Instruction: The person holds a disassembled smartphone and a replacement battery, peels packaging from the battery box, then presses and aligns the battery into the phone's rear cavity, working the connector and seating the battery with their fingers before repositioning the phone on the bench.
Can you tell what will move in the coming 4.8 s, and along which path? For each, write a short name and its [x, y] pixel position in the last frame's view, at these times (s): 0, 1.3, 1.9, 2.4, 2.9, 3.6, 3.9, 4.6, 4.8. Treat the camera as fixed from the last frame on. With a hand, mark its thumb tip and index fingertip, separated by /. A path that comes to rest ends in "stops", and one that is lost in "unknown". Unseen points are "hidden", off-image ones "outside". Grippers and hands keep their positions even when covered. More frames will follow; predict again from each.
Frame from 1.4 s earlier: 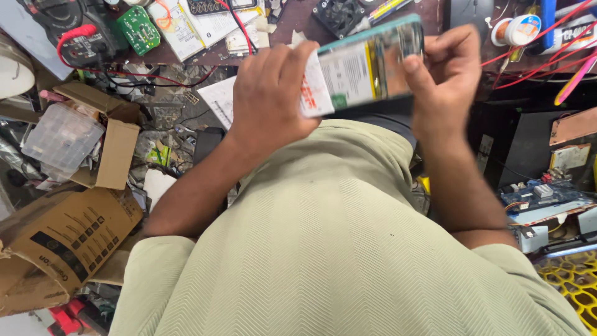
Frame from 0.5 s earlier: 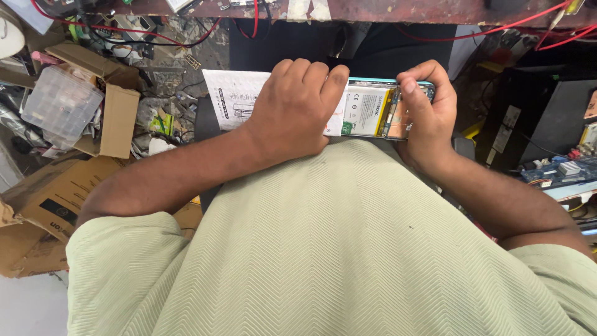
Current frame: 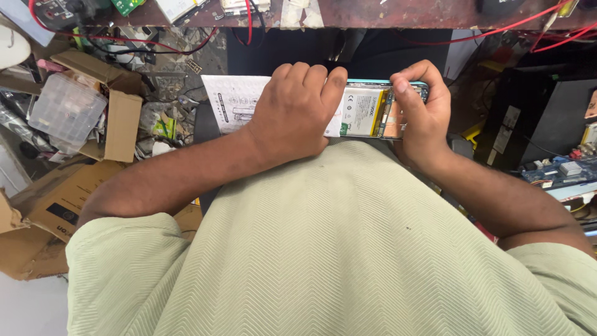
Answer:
teal smartphone with exposed battery: [362, 110] [364, 106] [366, 107] [363, 105] [359, 105] [354, 92] [353, 122] [354, 131] [353, 132]
white printed packaging sleeve: [272, 106] [288, 98] [292, 94] [292, 93] [291, 94] [284, 81] [283, 104] stops
left hand: [323, 121]/[339, 72] [332, 117]/[356, 71] [333, 109]/[360, 70] [334, 110]/[362, 69] [331, 108]/[356, 76] [330, 102]/[365, 54] [310, 108]/[321, 75] [316, 115]/[320, 102] [319, 111]/[321, 101]
right hand: [401, 83]/[402, 84] [397, 83]/[403, 82] [451, 75]/[409, 82] [440, 76]/[402, 70] [426, 73]/[394, 53] [407, 60]/[383, 46] [427, 73]/[365, 66] [426, 80]/[349, 88] [423, 85]/[349, 93]

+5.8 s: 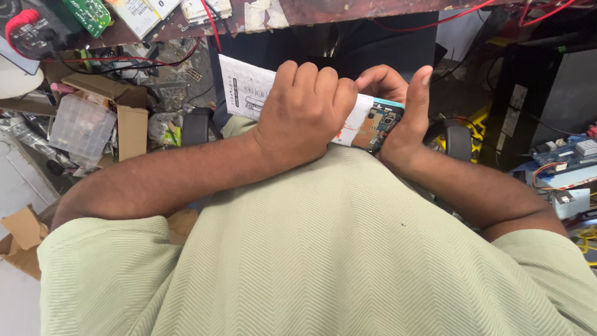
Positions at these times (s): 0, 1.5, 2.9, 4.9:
teal smartphone with exposed battery: [368, 123] [365, 130] [299, 149] hidden
white printed packaging sleeve: [295, 103] [295, 107] [240, 137] hidden
left hand: [329, 100]/[329, 100] [338, 99]/[331, 105] [278, 134]/[275, 129] [163, 104]/[193, 103]
right hand: [434, 72]/[365, 93] [408, 93]/[364, 98] [331, 94]/[308, 121] unknown

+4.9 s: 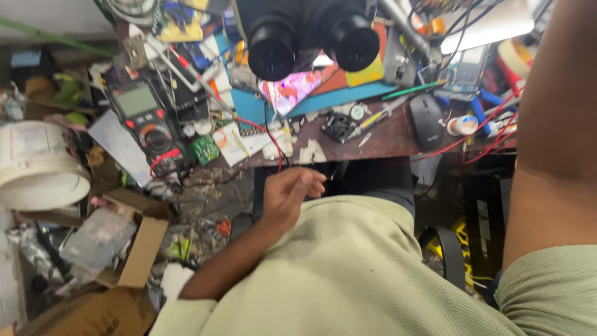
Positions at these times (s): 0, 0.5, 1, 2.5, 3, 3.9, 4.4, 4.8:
black phone back cover: [399, 61] [399, 61] [399, 61] [399, 61] [399, 61] [399, 61] [399, 61] [391, 95]
left hand: [307, 176]/[320, 179] [332, 167]/[343, 172] [325, 168]/[333, 170] [334, 148]/[338, 151] [343, 164]/[357, 163] [360, 167]/[356, 156] [349, 170]/[338, 153] [365, 165]/[356, 154]

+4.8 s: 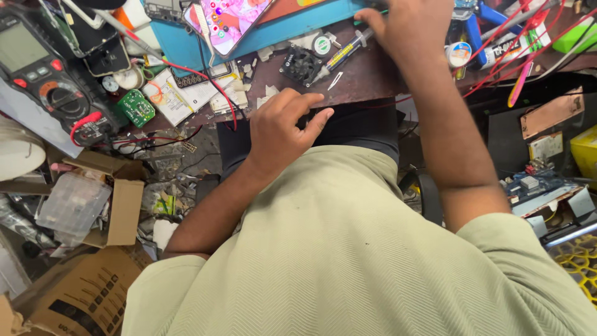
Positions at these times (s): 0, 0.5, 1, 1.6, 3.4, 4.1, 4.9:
black phone back cover: [362, 17] [345, 78] [331, 133] [246, 109] [283, 117] [271, 106] [261, 125]
dark phone chassis with blue circuit board: [464, 7] [464, 7] [464, 7] [464, 7] [480, 40] [317, 111] [266, 84]
left hand: [328, 113]/[318, 100] [325, 118]/[318, 113] [333, 151]/[332, 98] [207, 111]/[256, 69] [244, 98]/[295, 74] [294, 122]/[282, 67] [210, 94]/[236, 63]
right hand: [363, 18]/[387, 3] [394, 7]/[392, 3] [350, 134]/[350, 137] [360, 76]/[359, 38] [519, 8]/outside [343, 108]/[325, 95] [331, 128]/[314, 82]

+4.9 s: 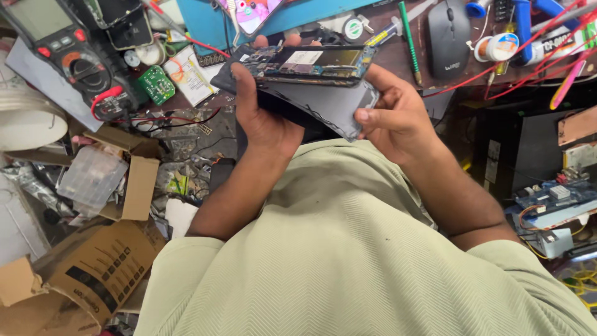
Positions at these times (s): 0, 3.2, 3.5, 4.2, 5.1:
dark phone chassis with blue circuit board: [298, 64] [299, 96] [291, 93] [297, 84] [269, 81]
gray phone display panel: [326, 105] outside stops
silver-white phone midframe: hidden hidden hidden [177, 54] [165, 71]
right hand: [360, 118]/[344, 68] [322, 102]/[316, 87] [319, 99]/[313, 86] [326, 91]/[320, 76] [306, 89]/[302, 52]

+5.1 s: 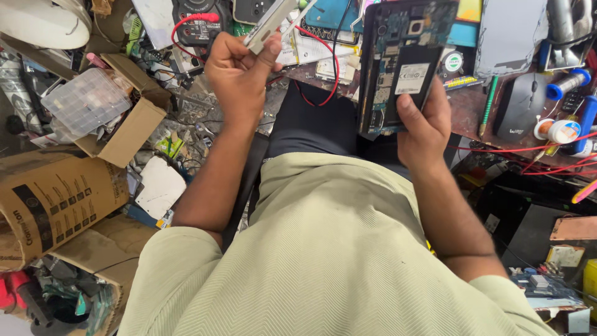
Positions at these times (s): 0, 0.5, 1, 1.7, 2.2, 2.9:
dark phone chassis with blue circuit board: [407, 68] [334, 14] [352, 79] [387, 145] [379, 170] [364, 161]
silver-white phone midframe: [271, 22] [256, 38] [303, 56] [413, 155] [385, 169] [371, 158]
left hand: [273, 44]/[252, 54] [249, 61]/[226, 71] [285, 118]/[285, 122] [404, 180]/[398, 139] [353, 101]/[402, 116] [380, 147]/[404, 105]
right hand: [402, 95]/[410, 61] [349, 12]/outside [361, 101]/[362, 68] [399, 173]/[400, 154] [384, 176]/[372, 161] [379, 194]/[375, 165]

